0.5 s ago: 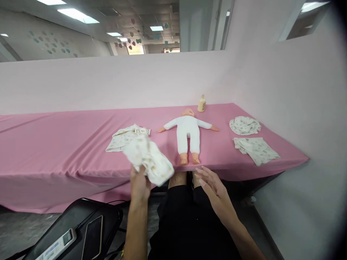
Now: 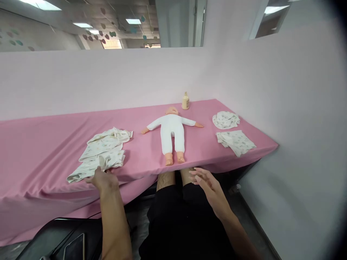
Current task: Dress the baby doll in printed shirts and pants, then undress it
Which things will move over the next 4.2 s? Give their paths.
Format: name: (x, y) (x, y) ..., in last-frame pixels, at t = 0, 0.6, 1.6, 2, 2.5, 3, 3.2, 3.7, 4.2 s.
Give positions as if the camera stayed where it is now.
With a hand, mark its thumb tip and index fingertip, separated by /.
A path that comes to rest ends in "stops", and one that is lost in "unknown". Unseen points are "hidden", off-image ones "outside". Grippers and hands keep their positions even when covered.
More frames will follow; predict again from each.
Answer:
white printed baby pants: (98, 165) (90, 170) stops
white printed baby wrap shirt: (226, 120) (226, 120) (227, 96) (201, 189) (173, 211) (162, 178) (169, 181) (174, 205) (187, 202)
left hand: (101, 167)/(90, 168) (156, 177)/(132, 177) (179, 182)/(181, 174) (184, 186)/(179, 167) (134, 217)/(143, 194) (95, 164)/(100, 159) (91, 164)/(96, 159) (134, 159)/(137, 164) (166, 173)/(157, 150)
right hand: (198, 177)/(195, 170) (232, 137)/(235, 133) (237, 71)/(234, 74) (211, 127)/(215, 138) (206, 141)/(201, 144) (213, 142)/(204, 139) (212, 145)/(203, 142) (193, 175)/(195, 165) (191, 167)/(179, 168)

